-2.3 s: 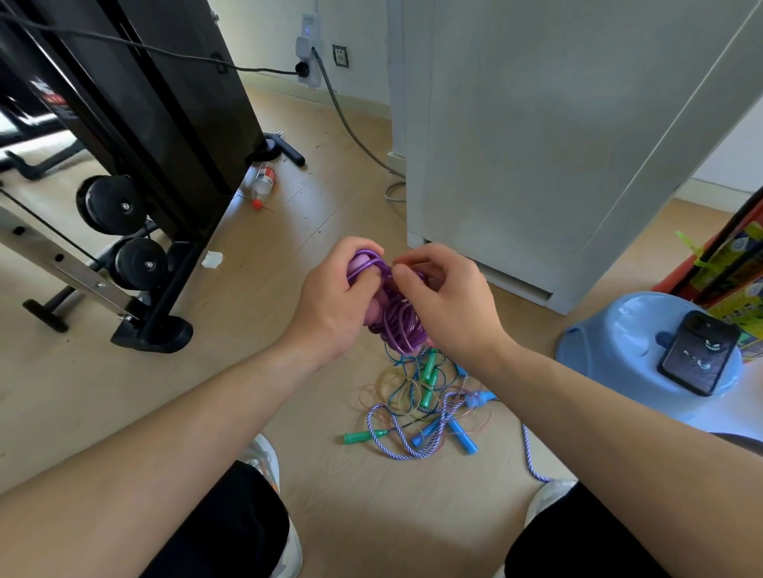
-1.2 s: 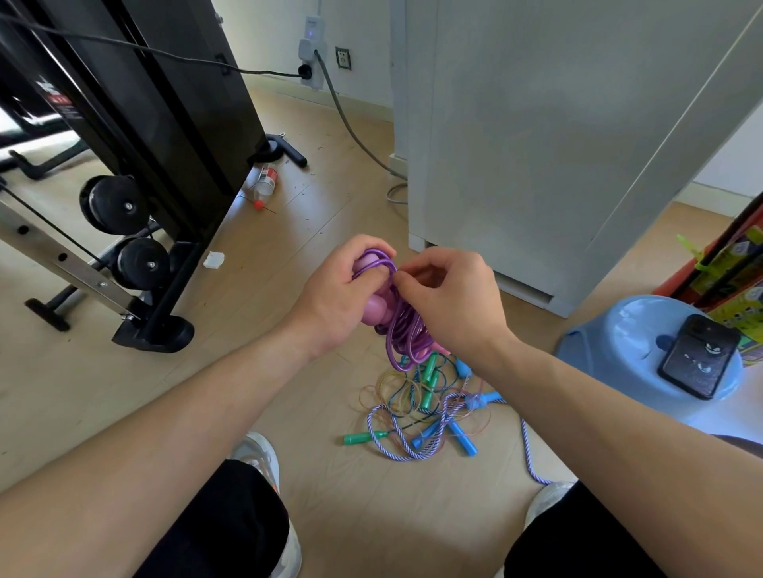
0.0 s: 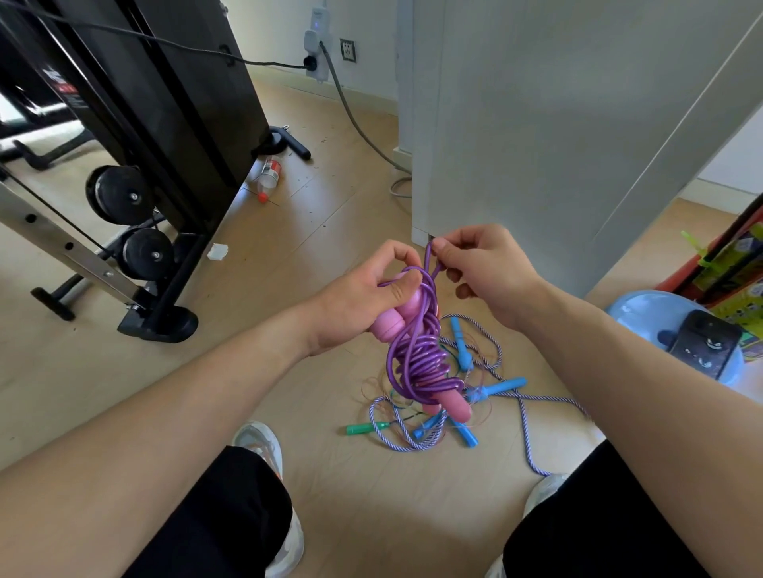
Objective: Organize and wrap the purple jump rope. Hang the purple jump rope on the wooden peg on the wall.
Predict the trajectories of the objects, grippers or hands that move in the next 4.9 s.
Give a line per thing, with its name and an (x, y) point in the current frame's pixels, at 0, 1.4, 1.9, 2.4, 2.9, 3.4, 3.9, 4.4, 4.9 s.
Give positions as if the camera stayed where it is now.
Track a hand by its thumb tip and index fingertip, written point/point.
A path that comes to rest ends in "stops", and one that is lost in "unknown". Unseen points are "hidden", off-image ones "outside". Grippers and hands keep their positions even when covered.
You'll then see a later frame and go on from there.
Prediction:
purple jump rope with pink handles: (417, 340) (380, 309) (348, 235) outside outside outside outside outside outside
left hand: (422, 277)/(419, 275) (380, 255)/(376, 274) (338, 146)/(344, 178) outside outside outside outside outside outside
right hand: (432, 243)/(430, 257) (365, 201)/(365, 207) (330, 130)/(326, 136) outside outside outside outside outside outside

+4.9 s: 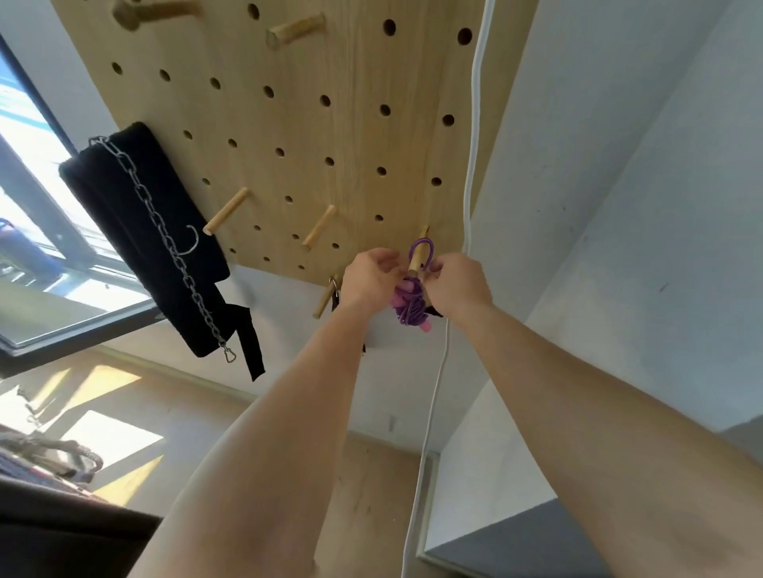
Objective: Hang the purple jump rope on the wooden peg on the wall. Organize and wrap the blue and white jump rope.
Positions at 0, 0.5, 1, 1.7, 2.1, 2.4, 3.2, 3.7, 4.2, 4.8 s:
left hand: (402, 268)/(399, 259) (335, 422)/(341, 384) outside unknown
right hand: (427, 271)/(427, 285) (418, 410)/(406, 404) outside unknown

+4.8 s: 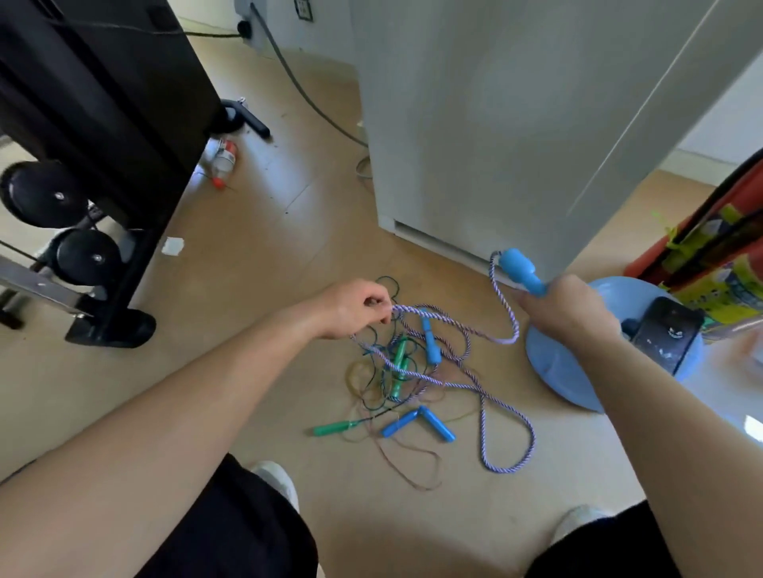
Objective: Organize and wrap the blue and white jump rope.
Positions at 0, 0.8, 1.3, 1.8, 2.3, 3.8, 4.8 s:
blue and white braided jump rope: (453, 331) (433, 326) (409, 350) (431, 314) (424, 294) (445, 303) (402, 329)
left hand: (390, 306)/(387, 324) (329, 335)/(324, 361) (424, 309)/(417, 333) (374, 286)/(367, 314) (352, 301)/(347, 331) (343, 280)/(337, 315) (393, 262)/(388, 293)
right hand: (523, 295)/(546, 309) (544, 271)/(553, 275) (423, 300)/(432, 317) (470, 277)/(471, 278) (498, 251)/(507, 269) (524, 220)/(519, 243) (410, 266)/(418, 288)

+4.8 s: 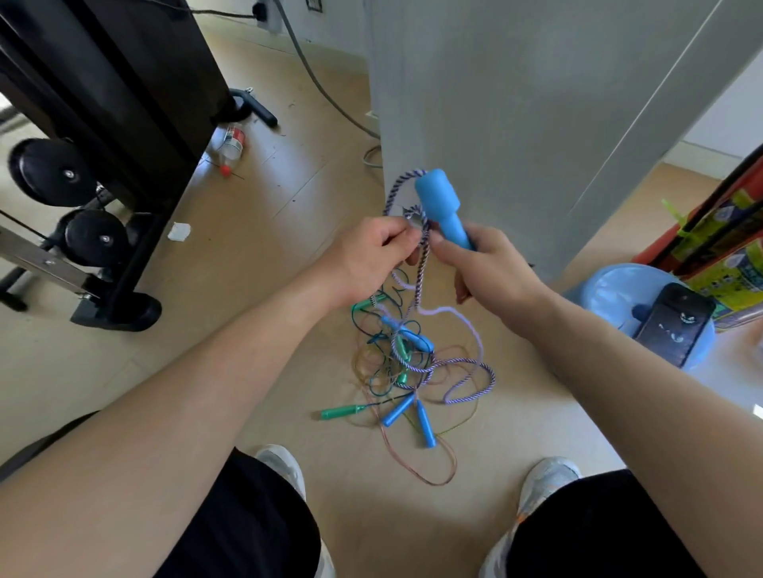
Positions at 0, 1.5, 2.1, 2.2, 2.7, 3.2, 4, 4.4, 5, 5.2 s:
blue and white braided jump rope: (426, 292) (469, 300) (454, 289) (451, 295) (453, 286) (432, 309) (440, 343) (406, 368) (405, 398) (403, 385)
left hand: (414, 231)/(408, 260) (373, 238)/(362, 270) (370, 242)/(365, 271) (383, 227)/(379, 256) (376, 253)/(359, 285) (415, 268)/(406, 283) (404, 287)/(414, 306) (405, 263)/(414, 291) (448, 361)/(449, 335) (431, 373)/(424, 347)
right hand: (432, 233)/(440, 255) (504, 205)/(515, 235) (506, 184)/(503, 207) (486, 196)/(498, 229) (520, 180)/(528, 202) (422, 242)/(424, 258) (499, 214)/(490, 247) (415, 332)/(403, 365) (424, 287)/(445, 342) (438, 291)/(440, 315)

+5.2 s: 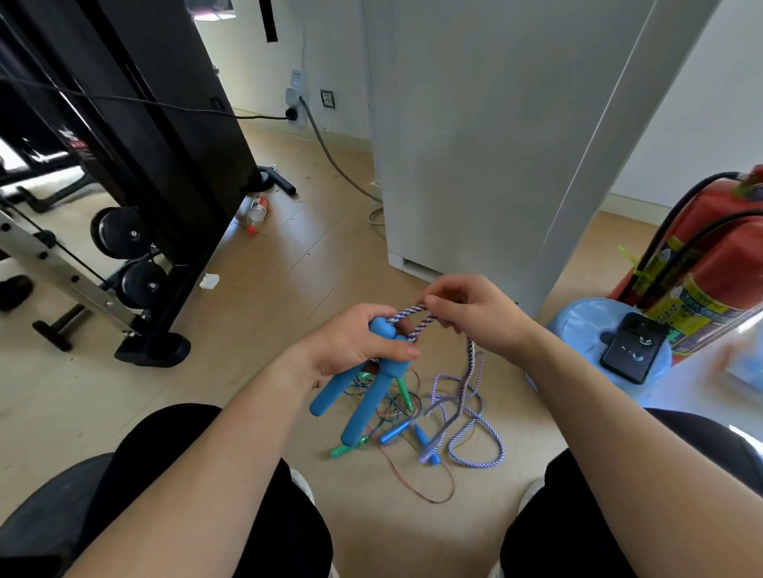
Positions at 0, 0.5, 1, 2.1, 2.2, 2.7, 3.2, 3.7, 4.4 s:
blue and white braided jump rope: (399, 364) (429, 364) (427, 384) (388, 341) (383, 344) (382, 334) (378, 338) (393, 335) (396, 368)
left hand: (418, 353)/(413, 336) (416, 316)/(443, 319) (436, 343)/(451, 349) (373, 281)/(379, 267) (372, 280)/(376, 266) (391, 302)/(368, 271) (382, 299)/(365, 270) (385, 287)/(389, 254) (406, 346)/(410, 312)
right hand: (421, 297)/(424, 314) (419, 306)/(428, 298) (427, 325)/(446, 303) (402, 348)/(393, 357) (389, 367)/(367, 357) (392, 349)/(398, 353) (382, 366)/(379, 345) (416, 306)/(376, 390) (396, 324)/(394, 336)

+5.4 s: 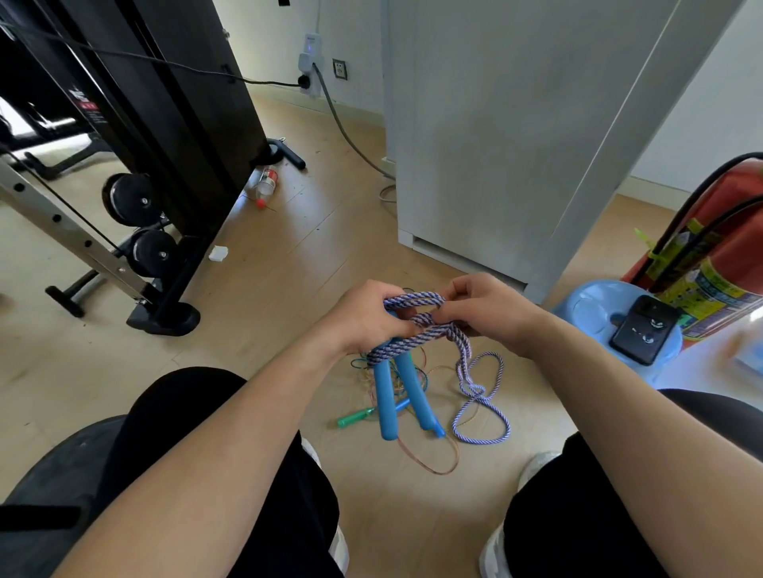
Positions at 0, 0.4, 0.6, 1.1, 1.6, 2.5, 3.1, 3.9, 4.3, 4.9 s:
blue and white braided jump rope: (411, 340) (413, 334) (402, 329) (404, 337) (397, 341) (407, 342) (404, 293) (374, 288) (381, 303) (422, 305)
left hand: (423, 330)/(410, 324) (424, 320)/(430, 306) (422, 313)/(428, 299) (422, 327)/(428, 309) (413, 327)/(421, 312) (422, 345)/(417, 310) (392, 300)/(396, 278) (337, 287)/(342, 271) (388, 292)/(399, 276) (394, 293)/(405, 275)
right hand: (429, 320)/(436, 316) (432, 295)/(420, 279) (429, 292)/(405, 276) (427, 307)/(411, 291) (419, 309)/(399, 298) (425, 326)/(433, 323) (451, 306)/(476, 294) (477, 317)/(484, 311) (454, 296)/(440, 286) (443, 265)/(461, 284)

